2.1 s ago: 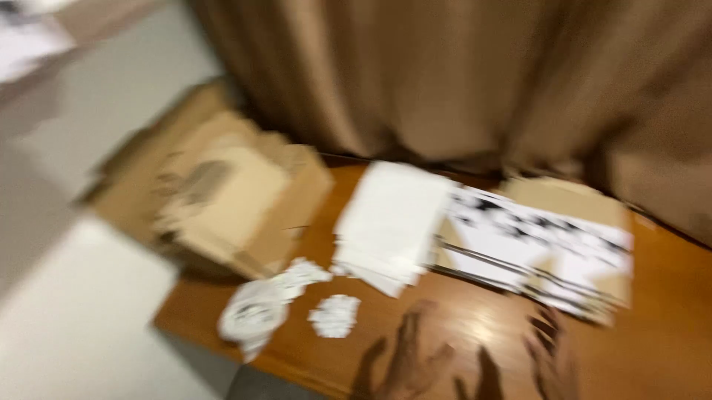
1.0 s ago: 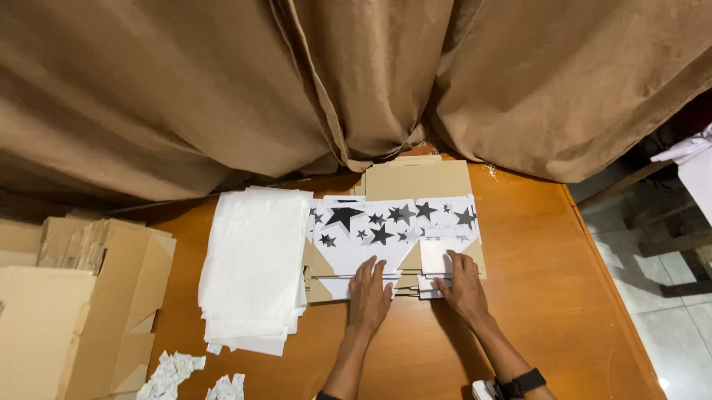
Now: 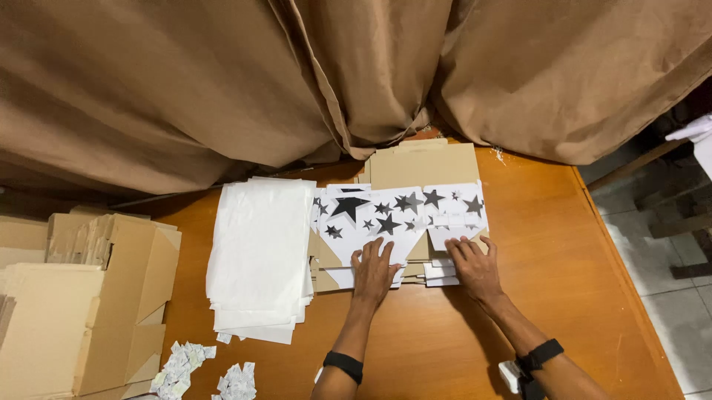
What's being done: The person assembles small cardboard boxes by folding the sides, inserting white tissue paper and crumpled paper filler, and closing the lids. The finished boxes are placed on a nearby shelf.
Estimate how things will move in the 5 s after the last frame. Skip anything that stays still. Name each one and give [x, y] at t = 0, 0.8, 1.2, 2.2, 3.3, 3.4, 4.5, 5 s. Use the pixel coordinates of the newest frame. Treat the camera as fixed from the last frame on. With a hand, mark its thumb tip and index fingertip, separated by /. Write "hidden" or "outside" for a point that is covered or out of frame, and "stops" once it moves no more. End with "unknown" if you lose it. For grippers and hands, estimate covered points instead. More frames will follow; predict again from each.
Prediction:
star-patterned cardboard box: [398, 220] [416, 248] [416, 287] [437, 386] [378, 360] [378, 361] [371, 371] [373, 367]
left hand: [397, 266]/[390, 243] [395, 286]/[383, 263] [401, 340]/[391, 302] outside/[368, 361] [365, 376]/[336, 335] [363, 372]/[342, 334] [378, 377]/[346, 328] [377, 375]/[346, 327]
right hand: [455, 255]/[448, 241] [512, 313]/[510, 306] [541, 344]/[530, 318] outside/[495, 367] outside/[375, 350] outside/[376, 348] outside/[390, 391] outside/[394, 397]

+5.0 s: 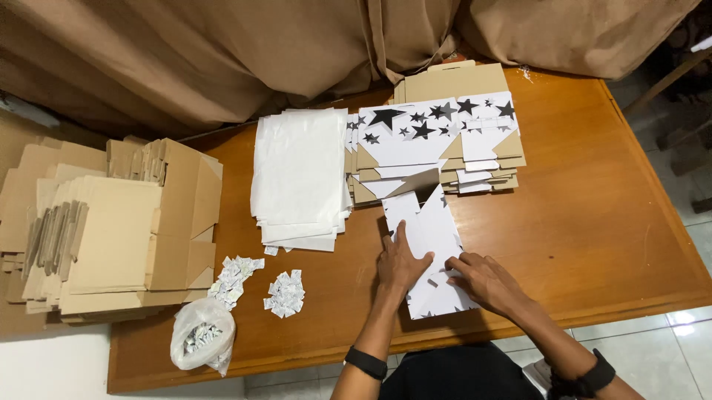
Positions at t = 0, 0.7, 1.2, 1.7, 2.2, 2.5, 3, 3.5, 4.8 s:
star-patterned cardboard box: [428, 250] [429, 250] [425, 251] [434, 250] [439, 256] [440, 254] [439, 255] [439, 256] [436, 199]
left hand: [432, 257]/[400, 221] [432, 257]/[401, 220] [432, 256]/[396, 222] [439, 258]/[398, 225] [431, 247]/[400, 224] [432, 246]/[403, 224] [432, 244]/[401, 222] [433, 244]/[396, 219] [374, 272]/[348, 228]
right hand: [450, 281]/[451, 269] [449, 279]/[454, 266] [447, 280]/[451, 262] [432, 202]/[430, 171] [437, 214]/[419, 211] [454, 223]/[423, 220] [444, 222]/[444, 197] [451, 235]/[458, 200] [506, 240]/[490, 224]

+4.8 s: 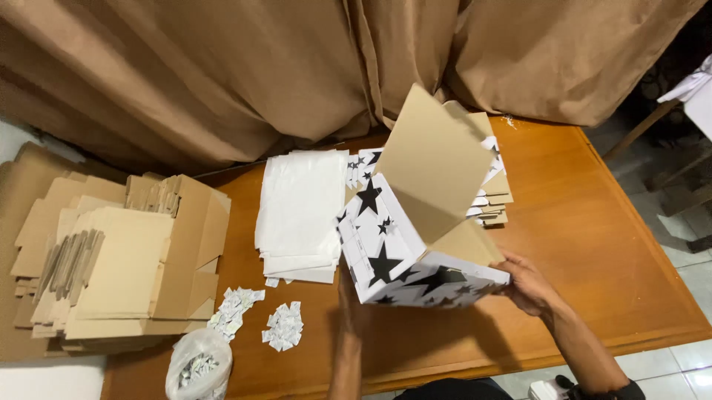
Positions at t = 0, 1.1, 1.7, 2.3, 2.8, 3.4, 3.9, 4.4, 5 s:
star-patterned cardboard box: [423, 228] [434, 280] [433, 265] [433, 262] [436, 257] stops
left hand: [363, 295]/[340, 254] [377, 292]/[362, 274] [394, 267]/[374, 246] [399, 270]/[369, 252] [424, 285]/[380, 274] [356, 287]/[326, 281] [297, 287]/[277, 279] [294, 268]/[292, 254] [293, 258]/[295, 251]
right hand: [493, 268]/[478, 252] [486, 276]/[492, 253] [463, 260]/[473, 231] [463, 263]/[474, 229] [475, 291]/[486, 255] [421, 291]/[425, 255] [319, 285]/[328, 257] [305, 266]/[308, 245] [305, 252]/[303, 242]

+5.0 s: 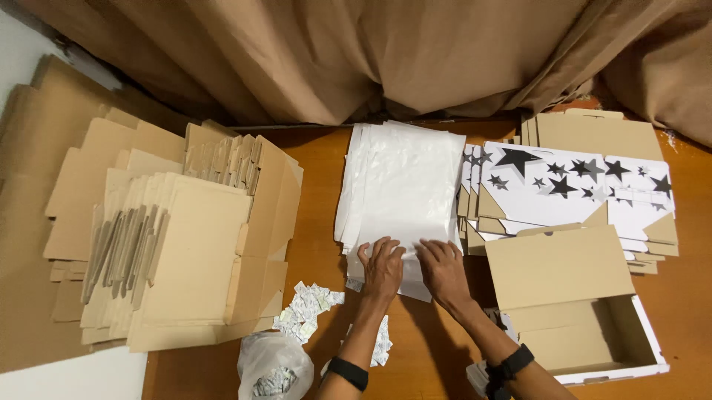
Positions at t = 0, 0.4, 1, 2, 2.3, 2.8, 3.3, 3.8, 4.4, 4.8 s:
white tissue paper sheet: [403, 206] [462, 243] [592, 320] [571, 310] [597, 327] [585, 319] [563, 328] [548, 326] [549, 327] [542, 316]
left hand: [399, 259]/[402, 251] [452, 270]/[452, 256] [656, 350]/[659, 316] [507, 324]/[498, 326] [532, 331]/[500, 311] [556, 344]/[558, 312] [528, 349]/[536, 308] [511, 334]/[519, 306] [517, 350]/[521, 302] [507, 334]/[512, 296]
right hand: [423, 260]/[420, 245] [492, 273]/[523, 237] [620, 292]/[565, 287] [651, 281]/[656, 266] [662, 294]/[679, 270] [610, 333]/[585, 310] [592, 345]/[571, 304] [574, 335]/[552, 304] [580, 327]/[557, 293] [579, 315]/[546, 289]

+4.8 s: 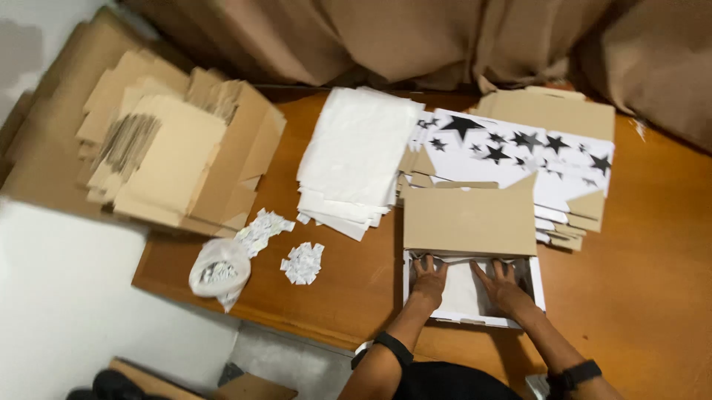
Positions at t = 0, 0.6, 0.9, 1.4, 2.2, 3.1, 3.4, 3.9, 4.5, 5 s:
star-patterned cardboard box: [471, 254] [471, 254] [471, 254] [471, 254] [471, 254] [471, 254] [471, 254] [471, 254] [454, 251] [459, 248]
small white paper packets: hidden hidden hidden hidden [285, 256] [419, 258] [461, 275] stops
left hand: [428, 296]/[442, 264] [367, 272]/[363, 264] [306, 281]/[302, 276] [304, 278]/[302, 273] [298, 265]/[289, 252] [417, 260]/[416, 254] [456, 273]/[454, 267] [391, 247]/[390, 241] [391, 259]/[386, 248] [404, 218]/[391, 203]
right hand: [500, 292]/[474, 263] [392, 272]/[390, 257] [318, 274]/[318, 260] [296, 272]/[296, 260] [290, 256]/[285, 249] [433, 254]/[433, 249] [471, 272]/[471, 266] [528, 278]/[538, 265] [507, 277]/[523, 265] [519, 241]/[529, 226]

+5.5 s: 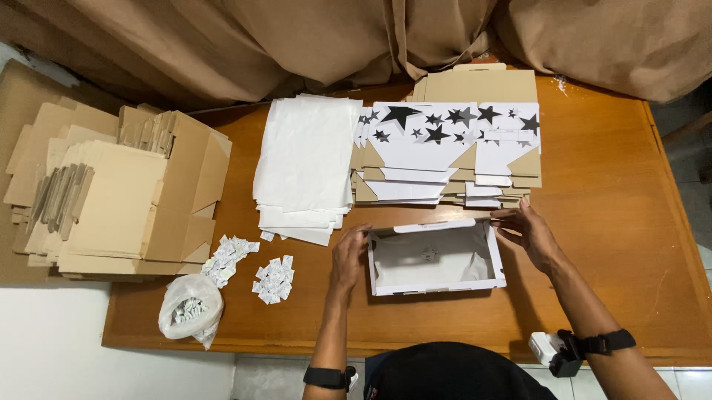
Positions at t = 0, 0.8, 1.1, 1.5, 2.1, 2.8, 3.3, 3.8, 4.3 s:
left hand: [356, 231]/[369, 223] [393, 280]/[380, 260] [421, 298]/[418, 270] [416, 293]/[401, 262] [405, 293]/[408, 278] [409, 295]/[413, 280] [399, 289]/[398, 267] [399, 286]/[397, 279] [399, 285]/[402, 262]
right hand: [527, 200]/[499, 213] [478, 266]/[480, 249] [453, 297]/[452, 267] [452, 292]/[446, 268] [455, 290]/[443, 276] [447, 293]/[443, 281] [442, 296]/[434, 278] [440, 297]/[432, 278] [430, 294]/[427, 273]

